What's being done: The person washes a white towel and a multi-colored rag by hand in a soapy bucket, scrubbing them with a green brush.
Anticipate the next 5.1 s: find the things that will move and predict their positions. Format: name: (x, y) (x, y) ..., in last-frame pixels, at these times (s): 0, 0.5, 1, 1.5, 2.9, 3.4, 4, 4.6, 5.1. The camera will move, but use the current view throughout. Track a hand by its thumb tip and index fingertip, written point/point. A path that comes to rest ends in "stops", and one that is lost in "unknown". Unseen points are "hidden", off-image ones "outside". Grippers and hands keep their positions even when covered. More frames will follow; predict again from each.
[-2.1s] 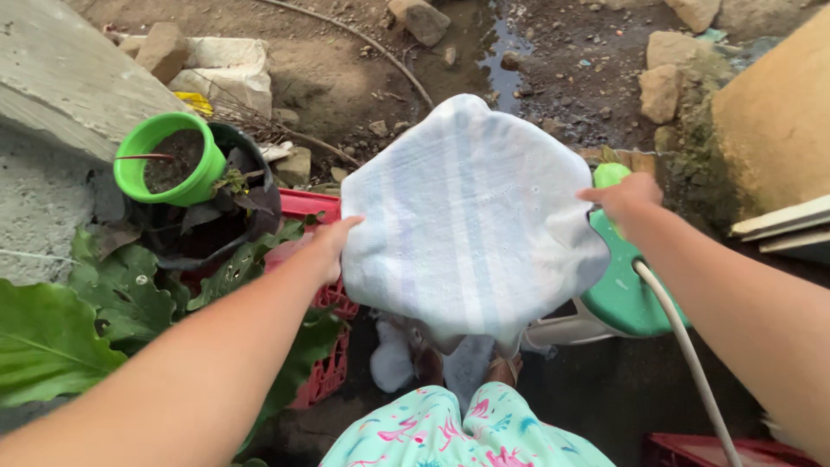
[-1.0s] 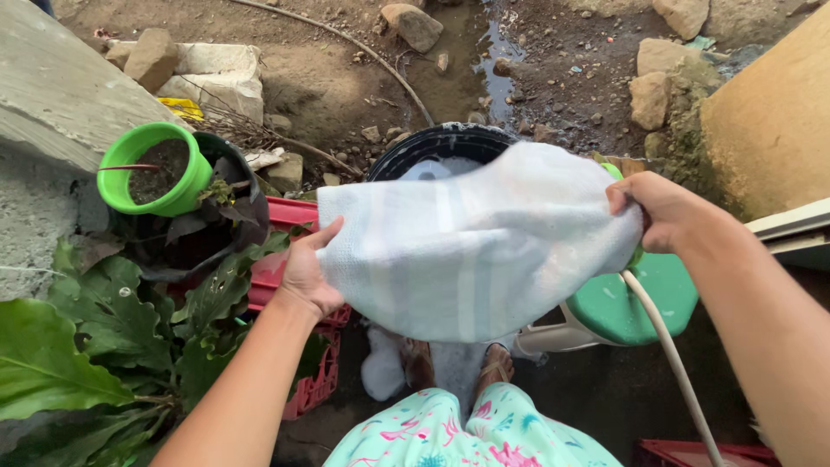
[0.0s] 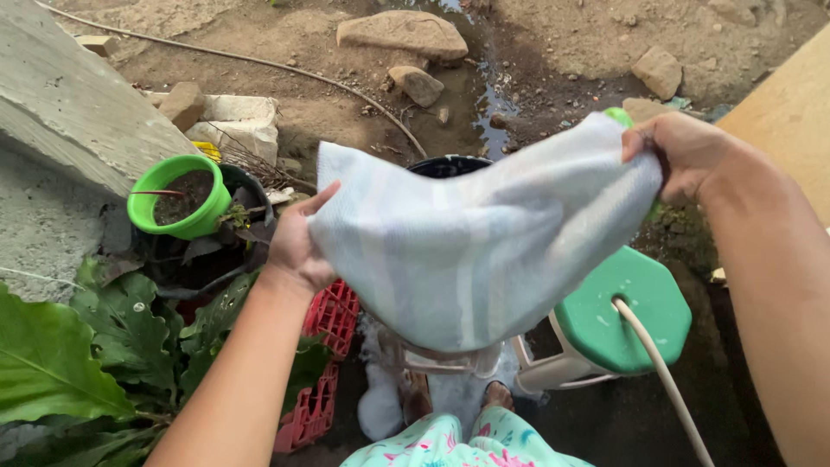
white striped towel: (473, 246) (486, 233) (459, 183) (445, 242) (458, 248) (452, 245) (448, 246) (456, 244) (463, 240)
green scrub brush: (628, 136) (641, 97) (610, 52) (573, 114) (604, 206) (425, 309) (390, 328) (427, 303) (386, 335)
left hand: (333, 184)/(372, 182) (332, 160)/(381, 159) (320, 96)/(347, 97) (338, 146)/(345, 144) (362, 288)/(358, 294) (364, 344)/(369, 338) (364, 360)/(364, 341) (370, 358)/(370, 340) (375, 360)/(374, 341)
right hand: (626, 157)/(608, 151) (666, 140)/(619, 114) (577, 85)/(578, 56) (537, 140)/(540, 122) (579, 216)/(598, 208) (420, 299)/(428, 282) (402, 327)/(399, 312) (435, 292)/(439, 277) (410, 328)/(402, 316)

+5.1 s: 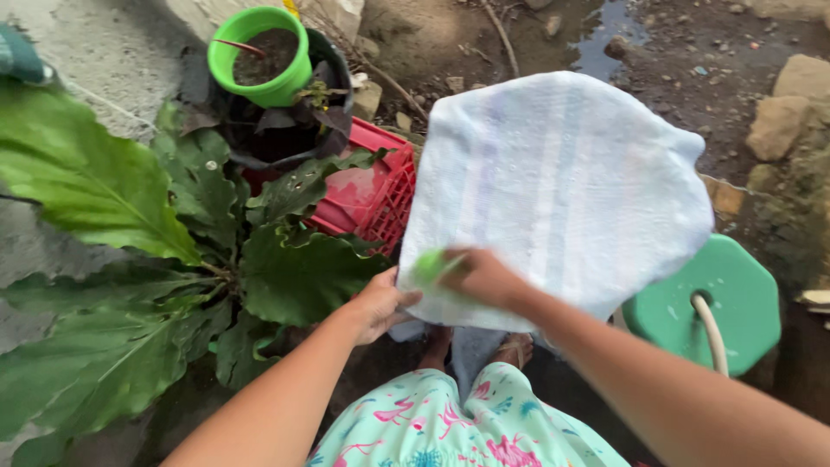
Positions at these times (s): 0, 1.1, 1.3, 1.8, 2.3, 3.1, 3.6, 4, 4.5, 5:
white striped towel: (551, 195) (546, 177) (537, 189) (546, 183) (544, 189) (528, 192) stops
green scrub brush: (436, 270) (431, 168) (522, 151) (465, 201) (494, 222) (563, 250) (450, 278) (532, 257) (664, 227) (633, 202)
left hand: (419, 292)/(421, 273) (417, 281)/(417, 260) (413, 283)/(415, 261) (417, 284)/(419, 262) (414, 288)/(414, 265) (403, 290)/(405, 266) (400, 284)/(400, 263) (409, 288)/(407, 267) (415, 293)/(411, 270) (418, 228)/(417, 224)
right hand: (463, 271)/(456, 256) (440, 174)/(433, 154) (511, 138)/(514, 124) (471, 180)/(472, 167) (508, 216)/(498, 205) (554, 243)/(552, 228) (454, 281)/(455, 261) (530, 241)/(534, 231) (647, 212)/(653, 199) (621, 183)/(620, 176)

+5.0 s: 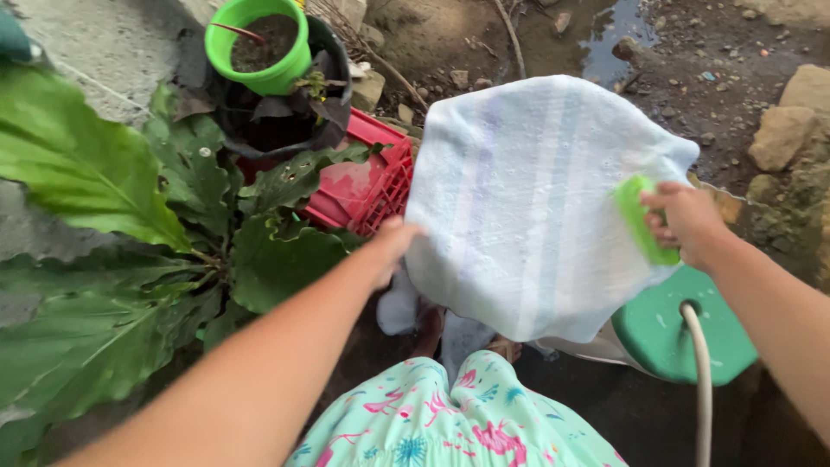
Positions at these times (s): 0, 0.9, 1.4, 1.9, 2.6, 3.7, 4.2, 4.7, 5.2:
white striped towel: (542, 205) (558, 231) (559, 230) (549, 221) (548, 210) (529, 212) (547, 203) (546, 195) (545, 192)
green scrub brush: (645, 221) (578, 142) (653, 155) (635, 193) (641, 245) (520, 274) (433, 271) (423, 252) (422, 254)
left hand: (424, 232)/(423, 227) (443, 176)/(440, 170) (444, 178)/(442, 171) (440, 172)/(437, 164) (444, 255)/(442, 257) (399, 284)/(397, 280) (403, 287)/(406, 279) stops
right hand: (633, 200)/(633, 193) (569, 165)/(578, 145) (629, 167)/(638, 153) (632, 203)/(649, 183) (632, 236)/(641, 222) (508, 261)/(514, 256) (432, 267)/(430, 254) (423, 243)/(419, 236) (435, 234)/(430, 235)

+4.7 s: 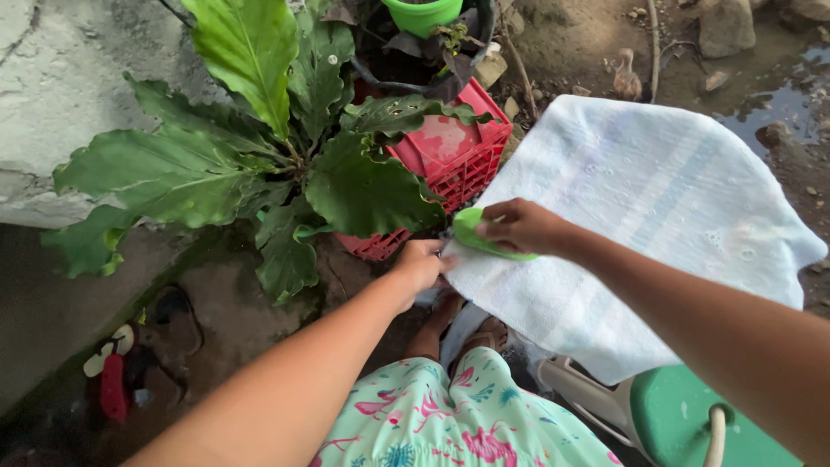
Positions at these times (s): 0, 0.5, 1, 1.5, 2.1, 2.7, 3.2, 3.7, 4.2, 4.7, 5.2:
white striped towel: (635, 231) (634, 228) (626, 235) (620, 239) (606, 243) (597, 228) (587, 222) (607, 235) (632, 254) (644, 259) (661, 251)
green scrub brush: (486, 233) (484, 235) (549, 186) (644, 188) (640, 269) (595, 295) (723, 389) (676, 364) (581, 380) (662, 399) (691, 435)
left hand: (456, 259)/(459, 253) (456, 258)/(459, 251) (455, 261)/(457, 256) (452, 262)/(454, 256) (440, 259)/(445, 259) (432, 241)/(427, 251) (422, 239)/(425, 243) (474, 220)/(515, 228) (528, 249)/(533, 256) (524, 233)/(534, 228) (544, 181)/(552, 170)
right hand: (492, 225)/(488, 218) (505, 222)/(498, 222) (558, 170)/(552, 171) (638, 184)/(633, 181) (647, 254)/(642, 254) (604, 282)/(604, 279) (743, 365)/(742, 363) (693, 327)/(687, 327) (682, 352)/(617, 342) (750, 384)/(742, 364) (767, 402)/(760, 373)

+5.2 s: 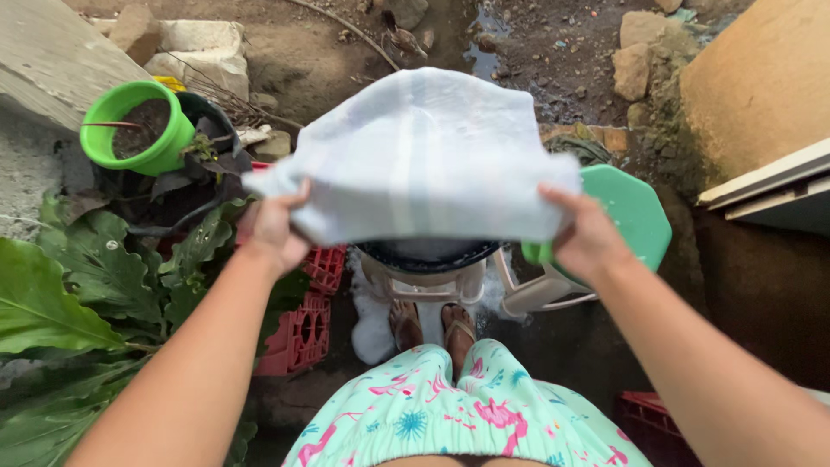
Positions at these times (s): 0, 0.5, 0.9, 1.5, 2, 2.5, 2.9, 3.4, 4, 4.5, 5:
white striped towel: (418, 162) (420, 191) (409, 186) (406, 177) (412, 176) (407, 172) (406, 179) (404, 182) stops
green scrub brush: (539, 249) (555, 280) (544, 279) (409, 257) (393, 266) (388, 266) (461, 202) (552, 208) (533, 245) (545, 230) (437, 252)
left hand: (312, 186)/(318, 174) (328, 255)/(339, 255) (374, 267)/(379, 269) (368, 280)/(370, 277) (372, 285)/(373, 281) (371, 283)/(374, 280) (372, 283)/(373, 284) (370, 287)/(370, 283) (378, 275)/(389, 276) (422, 270)/(425, 264) (420, 274)/(435, 268)
right hand: (543, 190)/(535, 178) (534, 258)/(540, 253) (537, 251)/(545, 248) (401, 248)/(401, 229) (392, 260)/(393, 239) (400, 258)/(398, 241) (452, 216)/(460, 201) (529, 205)/(540, 198) (516, 231)/(518, 229) (528, 235)/(540, 222) (443, 267)/(448, 251)

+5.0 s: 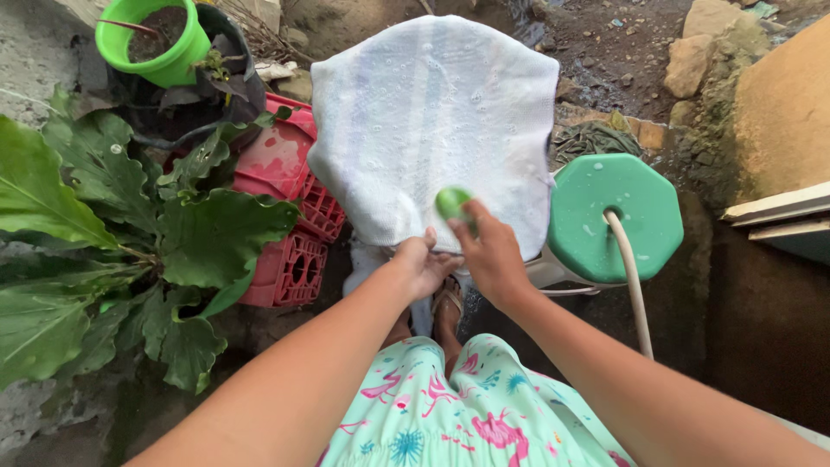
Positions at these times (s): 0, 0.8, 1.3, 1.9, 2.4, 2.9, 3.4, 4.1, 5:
white striped towel: (434, 140) (427, 129) (443, 127) (472, 140) (453, 156) (457, 160) (457, 152) (458, 152) (462, 156)
green scrub brush: (454, 208) (499, 221) (411, 202) (436, 141) (522, 118) (496, 96) (417, 208) (443, 144) (482, 205)
left hand: (431, 232)/(447, 230) (425, 232)/(437, 229) (355, 214)/(368, 219) (348, 170)/(343, 191) (359, 142)/(342, 141) (366, 148)/(333, 137) (364, 144)/(340, 137) stops
right hand: (457, 224)/(465, 210) (507, 226)/(511, 210) (408, 186)/(413, 172) (436, 141)/(441, 120) (523, 120)/(531, 102) (490, 103)/(493, 81) (420, 198)/(434, 210) (430, 130)/(430, 144) (467, 190)/(478, 200)

